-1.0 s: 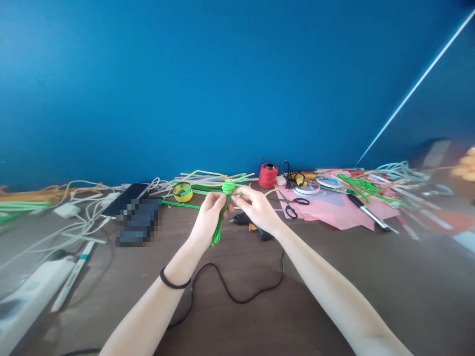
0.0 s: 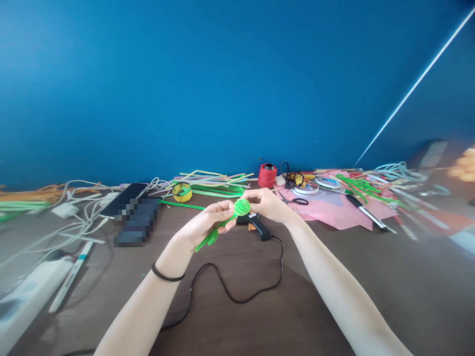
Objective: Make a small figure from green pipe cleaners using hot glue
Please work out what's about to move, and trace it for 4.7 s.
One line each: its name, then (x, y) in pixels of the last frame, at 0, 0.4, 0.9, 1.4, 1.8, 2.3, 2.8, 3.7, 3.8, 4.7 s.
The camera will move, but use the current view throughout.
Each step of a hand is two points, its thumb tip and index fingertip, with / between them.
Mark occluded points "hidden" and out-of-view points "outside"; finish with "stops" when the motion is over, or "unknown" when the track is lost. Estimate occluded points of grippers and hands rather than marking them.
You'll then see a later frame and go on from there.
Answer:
green pipe cleaner figure: (229, 218) (230, 224) (227, 221) (223, 212) (222, 212) (221, 212) (221, 212) (242, 222) (242, 222) (221, 211)
left hand: (238, 211)/(235, 215) (242, 219)/(241, 222) (236, 209)/(233, 211) (227, 200)/(225, 202) (226, 198)/(228, 202) (225, 200)/(226, 200) (226, 199)/(229, 199) (244, 217)/(238, 216) (242, 217)/(240, 212) (226, 198)/(223, 196)
right hand: (239, 209)/(238, 210) (238, 211)/(238, 217) (232, 205)/(234, 210) (229, 203)/(228, 208) (227, 205)/(233, 207) (228, 207)/(232, 208) (228, 206)/(236, 210) (241, 206)/(243, 210) (240, 207)/(243, 211) (230, 205)/(226, 208)

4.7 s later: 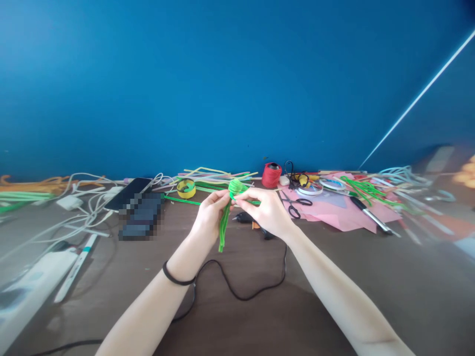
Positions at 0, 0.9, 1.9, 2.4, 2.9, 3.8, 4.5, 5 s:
green pipe cleaner figure: (229, 208) (227, 205) (242, 229) (236, 216) (227, 205) (239, 222) (232, 215) (230, 206)
left hand: (234, 195)/(230, 193) (231, 192)/(230, 191) (254, 224)/(249, 216) (240, 206)/(242, 203) (228, 195)/(231, 187) (250, 216)/(243, 212) (240, 203)/(226, 205) (232, 196)/(231, 198)
right hand: (238, 201)/(234, 204) (239, 200)/(244, 199) (247, 210)/(246, 213) (241, 203)/(235, 206) (242, 201)/(242, 204) (247, 204)/(249, 205) (236, 206)/(239, 212) (241, 200)/(240, 201)

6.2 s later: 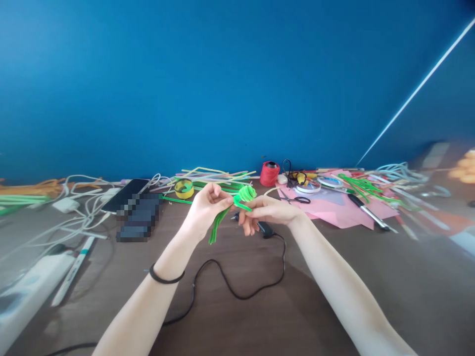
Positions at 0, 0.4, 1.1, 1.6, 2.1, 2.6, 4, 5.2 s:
green pipe cleaner figure: (232, 206) (229, 201) (246, 231) (235, 215) (230, 206) (236, 209) stops
left hand: (238, 200)/(218, 196) (234, 197)/(214, 195) (254, 227)/(239, 220) (241, 206)/(227, 206) (229, 196)/(221, 200) (238, 200)/(237, 197) (236, 203)/(238, 196) (245, 205)/(239, 211)
right hand: (246, 214)/(241, 224) (251, 202)/(246, 213) (249, 213)/(249, 218) (238, 200)/(240, 208) (240, 194)/(242, 198) (244, 195)/(248, 197) (240, 200)/(238, 198) (241, 204)/(241, 203)

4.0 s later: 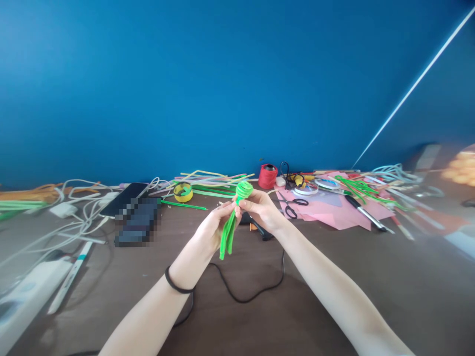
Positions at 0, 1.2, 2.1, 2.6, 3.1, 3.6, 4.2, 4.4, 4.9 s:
green pipe cleaner figure: (235, 212) (235, 211) (229, 206) (232, 200) (232, 204) (236, 218) (237, 207) (238, 207) (228, 217)
left hand: (235, 206)/(237, 199) (244, 207)/(239, 214) (236, 199)/(231, 206) (236, 201)/(237, 202) (238, 202)/(240, 210) (244, 210)/(246, 219) (241, 212)/(234, 221) (236, 211)/(232, 215) (237, 212)/(233, 225)
right hand: (239, 203)/(237, 201) (240, 207)/(240, 206) (237, 199)/(236, 200) (236, 199)/(238, 199) (236, 201)/(235, 198) (245, 210)/(242, 199) (241, 206)/(240, 197) (239, 204)/(239, 194) (242, 219)/(233, 209)

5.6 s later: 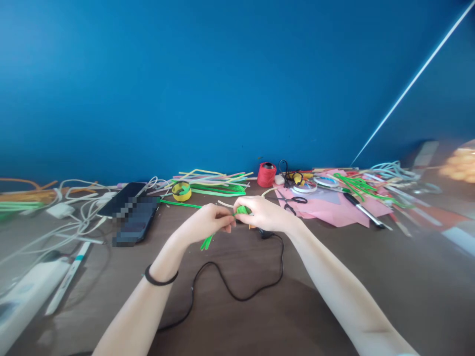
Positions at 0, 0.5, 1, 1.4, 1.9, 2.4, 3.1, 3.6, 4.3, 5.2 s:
green pipe cleaner figure: (233, 215) (237, 211) (238, 209) (236, 209) (232, 209) (233, 211) (235, 208) (238, 207) (236, 237) (221, 241)
single green pipe cleaner: (181, 205) (181, 205) (181, 205) (181, 205) (181, 205) (181, 205) (181, 205) (181, 205) (178, 213) (217, 219)
left hand: (235, 219)/(235, 230) (232, 215)/(230, 216) (235, 214)/(236, 218) (232, 215)/(230, 220) (231, 212)/(227, 224) (234, 213)/(233, 224) (235, 212)/(235, 217) (236, 212)/(233, 218) (190, 210)/(193, 213) (223, 225)/(230, 220)
right hand: (239, 216)/(236, 218) (236, 209)/(239, 213) (237, 210)/(238, 211) (238, 212)/(237, 215) (241, 211)/(230, 206) (240, 213)/(234, 211) (237, 209)/(235, 208) (240, 209)/(238, 209) (244, 225)/(234, 217) (228, 223)/(217, 205)

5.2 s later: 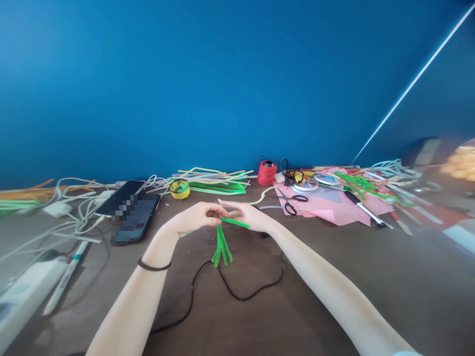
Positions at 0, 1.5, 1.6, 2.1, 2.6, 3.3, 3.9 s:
single green pipe cleaner: (217, 219) (213, 194) (213, 193) (211, 189) (221, 195) (230, 202) (228, 201)
black-handled scissors: (289, 201) (292, 202) (292, 203) (276, 199) (253, 210) (238, 208) (235, 207)
left hand: (222, 224)/(230, 219) (219, 208)/(224, 180) (219, 208)/(223, 180) (217, 206)/(215, 178) (225, 216)/(230, 182) (232, 218)/(240, 190) (232, 212)/(233, 223)
right hand: (228, 222)/(217, 203) (300, 208)/(290, 199) (301, 209)/(290, 200) (272, 203)/(263, 195) (253, 220)/(245, 214) (244, 219)/(236, 218) (239, 216)/(237, 219)

